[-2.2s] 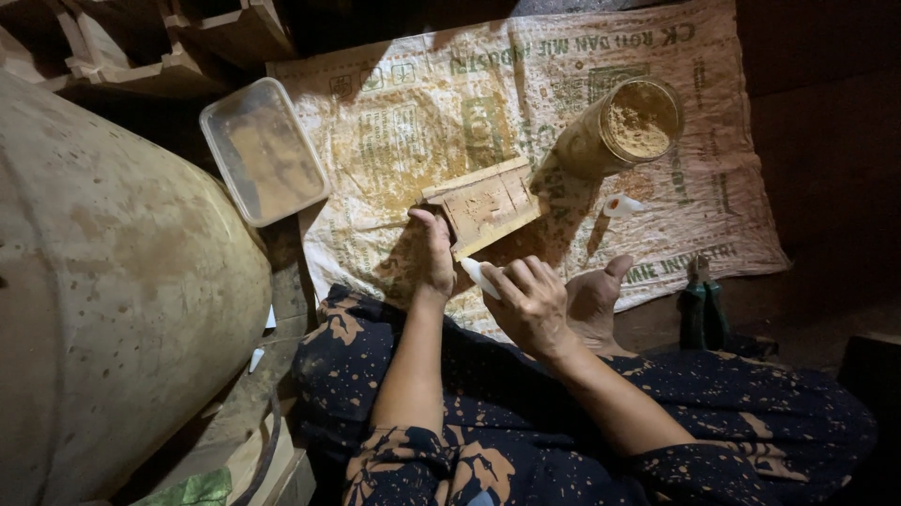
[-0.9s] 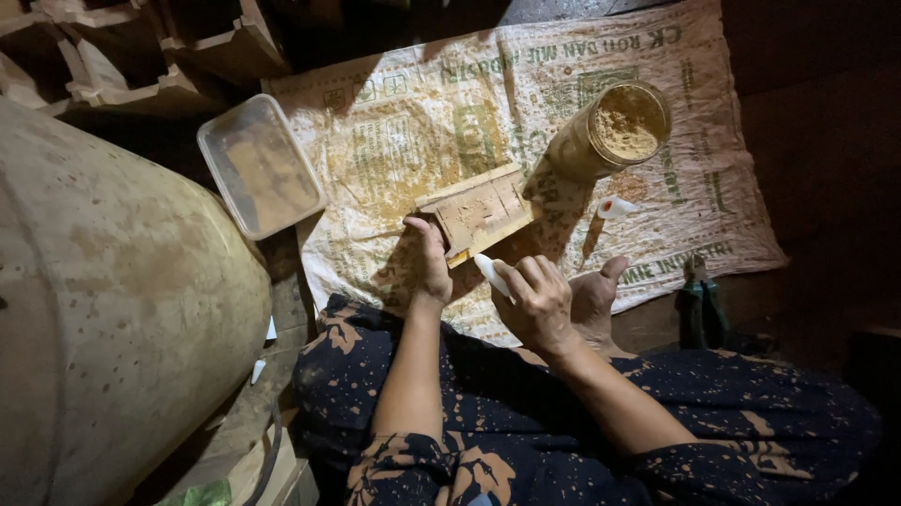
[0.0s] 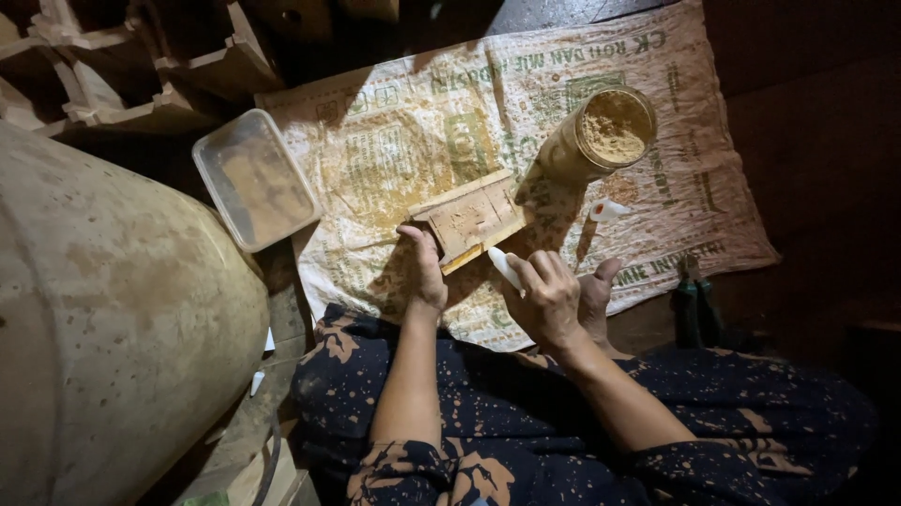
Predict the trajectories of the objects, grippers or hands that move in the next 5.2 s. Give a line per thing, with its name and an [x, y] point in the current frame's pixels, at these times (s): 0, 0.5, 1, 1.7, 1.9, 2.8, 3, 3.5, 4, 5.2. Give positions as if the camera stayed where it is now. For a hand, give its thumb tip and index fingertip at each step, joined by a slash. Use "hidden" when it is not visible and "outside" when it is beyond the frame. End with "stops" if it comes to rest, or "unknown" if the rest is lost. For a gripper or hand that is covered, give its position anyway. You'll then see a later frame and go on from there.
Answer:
small wooden box frame: [469, 219] [469, 219] [469, 221] [470, 220] [473, 220] [408, 208] [407, 205] [391, 210] [388, 207] [438, 210]
clear jar of sawdust: [600, 136] [600, 136] [600, 136] [600, 136] [600, 136] [600, 136] [600, 136] [584, 132] [541, 168] [576, 160]
small white glue bottle: [505, 268] [516, 261] [529, 253] [543, 244] [555, 237] hidden hidden [661, 241] stops
left hand: [404, 221]/[437, 217] [400, 218]/[445, 243] [411, 215]/[445, 204] [415, 220]/[443, 207] [414, 224]/[440, 200] [357, 241]/[366, 244] [356, 237]/[363, 234] [331, 249]/[352, 242] [339, 243]/[362, 245] [369, 244]/[391, 223]
right hand: [509, 270]/[510, 264] [521, 263]/[521, 257] [532, 259]/[531, 250] [544, 250]/[548, 239] [557, 244]/[562, 232] [655, 215]/[736, 185] [596, 194]/[690, 117] [555, 158]/[630, 91] [515, 205]/[537, 148] [521, 242]/[557, 215]

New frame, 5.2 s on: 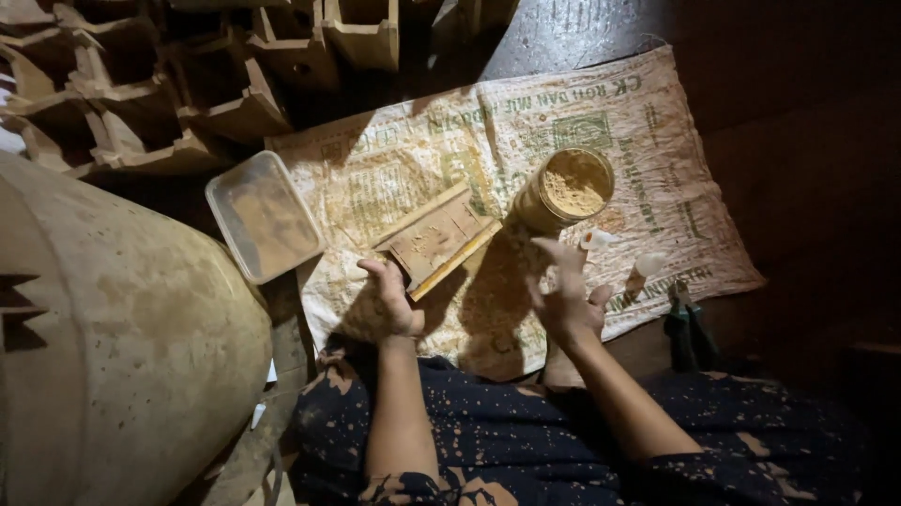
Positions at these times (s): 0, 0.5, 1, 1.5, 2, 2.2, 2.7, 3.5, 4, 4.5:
small wooden box frame: [436, 240] [451, 261] [456, 254] [453, 260] [441, 251] [438, 249] [443, 253] stops
left hand: [370, 274]/[391, 254] [382, 259]/[416, 270] [440, 276]/[414, 302] [412, 262]/[412, 275] [427, 278]/[395, 257] [434, 270]/[398, 257] [435, 271]/[414, 274] [435, 280]/[403, 271] [437, 278]/[406, 285] [442, 287]/[410, 267]
right hand: [516, 270]/[549, 243] [504, 267]/[503, 244] [497, 235]/[500, 223] [550, 221]/[556, 203] [576, 190]/[580, 194] [570, 198]/[568, 203] [504, 259]/[508, 251] [507, 263]/[517, 245] [505, 265]/[519, 247] [510, 276]/[522, 258]

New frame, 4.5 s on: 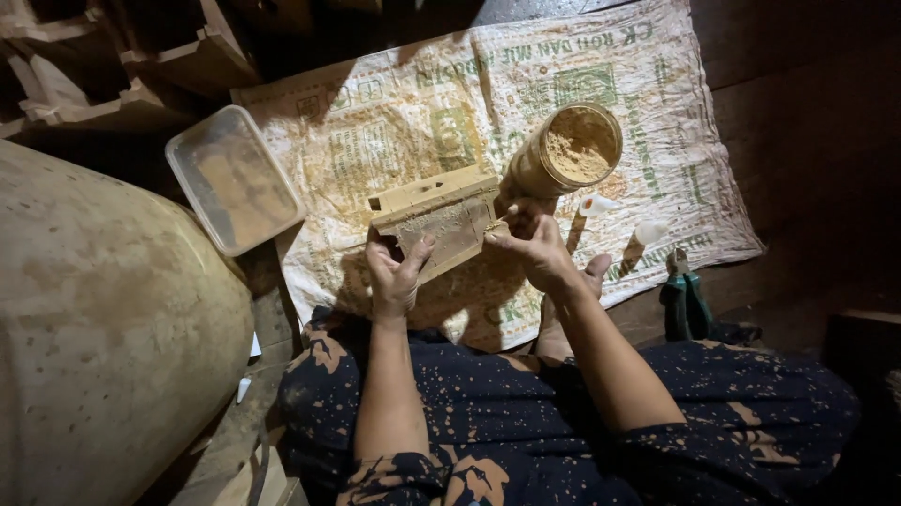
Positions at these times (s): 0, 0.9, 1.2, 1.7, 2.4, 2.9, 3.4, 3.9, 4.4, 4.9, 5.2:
small wooden box frame: [436, 224] [432, 221] [433, 220] [432, 221] [432, 217] [433, 217] [434, 217] [433, 216] [434, 214] [419, 212] [431, 216]
left hand: [432, 258]/[398, 237] [425, 237]/[388, 256] [422, 240]/[392, 232] [405, 235]/[394, 235] [412, 236]/[404, 252] [408, 229]/[397, 257] [411, 237]/[403, 255] [414, 231]/[405, 257] [411, 228]/[399, 259] [395, 233]/[388, 249] [412, 235]/[402, 248]
right hand: [505, 246]/[518, 227] [466, 269]/[467, 238] [591, 146]/[595, 155] [576, 160]/[577, 162] [476, 259]/[473, 233] [465, 267]/[456, 247] [465, 264]/[452, 247] [480, 262]/[467, 237] [490, 252]/[472, 230] [504, 244]/[484, 223] [489, 241]/[462, 217]

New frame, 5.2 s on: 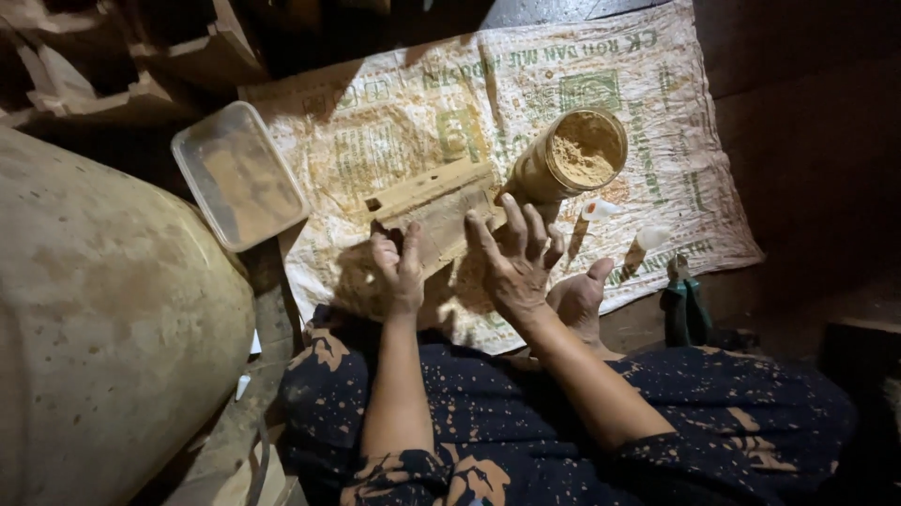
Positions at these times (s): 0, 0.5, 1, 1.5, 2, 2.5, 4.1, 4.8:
small wooden box frame: [436, 214] [432, 215] [434, 209] [444, 214] [449, 212] [455, 215] [458, 204] [456, 215]
left hand: [417, 232]/[406, 245] [412, 228]/[403, 245] [428, 242]/[401, 234] [402, 208]/[394, 202] [409, 240]/[389, 217] [412, 215]/[397, 206] [404, 209]/[429, 237] [403, 225]/[407, 220]
right hand: [495, 240]/[469, 215] [496, 239]/[481, 216] [455, 264]/[439, 251] [586, 159]/[596, 167] [596, 154]/[600, 161] [483, 253]/[482, 252] [528, 230]/[531, 249] [559, 164]/[578, 171]

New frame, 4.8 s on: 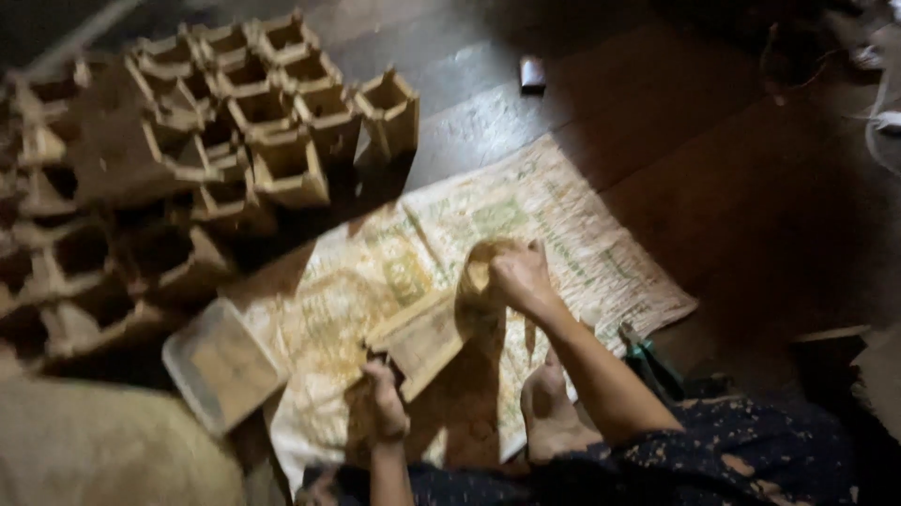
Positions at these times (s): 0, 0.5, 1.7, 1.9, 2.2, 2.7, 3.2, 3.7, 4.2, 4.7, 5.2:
small wooden box frame: [418, 343] [426, 333] [410, 322] [406, 326] [410, 326] [416, 333] stops
left hand: [372, 366]/[377, 359] [393, 346]/[407, 355] [367, 347]/[401, 346] [367, 352]/[393, 351] [379, 367]/[398, 385] [386, 367]/[380, 360] [372, 358]/[383, 346] [413, 358]/[376, 338] [394, 357]/[367, 333] [410, 364]/[380, 347] [410, 367]/[384, 352]
right hand: [491, 277]/[506, 279] [439, 375]/[441, 368] [417, 393]/[405, 372] [416, 392]/[408, 372] [418, 392]/[410, 386] [425, 396]/[406, 392] [509, 270]/[517, 276] [434, 360]/[439, 366] [420, 388]/[407, 387] stops

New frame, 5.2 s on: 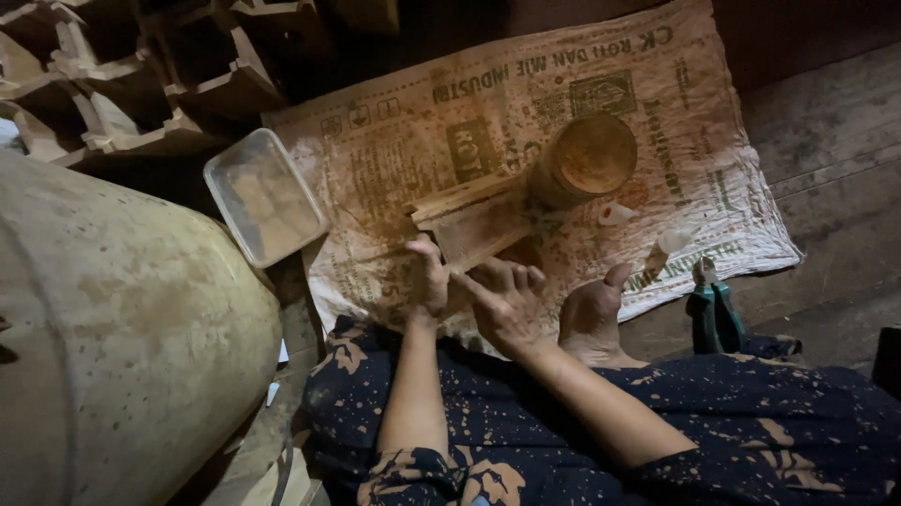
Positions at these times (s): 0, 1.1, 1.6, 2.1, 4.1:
left hand: [451, 254]/[429, 234] [426, 255]/[411, 255] [444, 254]/[424, 240] [435, 255]/[418, 248] [423, 254]/[410, 240]
right hand: [472, 288]/[454, 278] [515, 262]/[491, 240] [524, 272]/[501, 248] [533, 253]/[520, 234] [460, 262]/[474, 252]

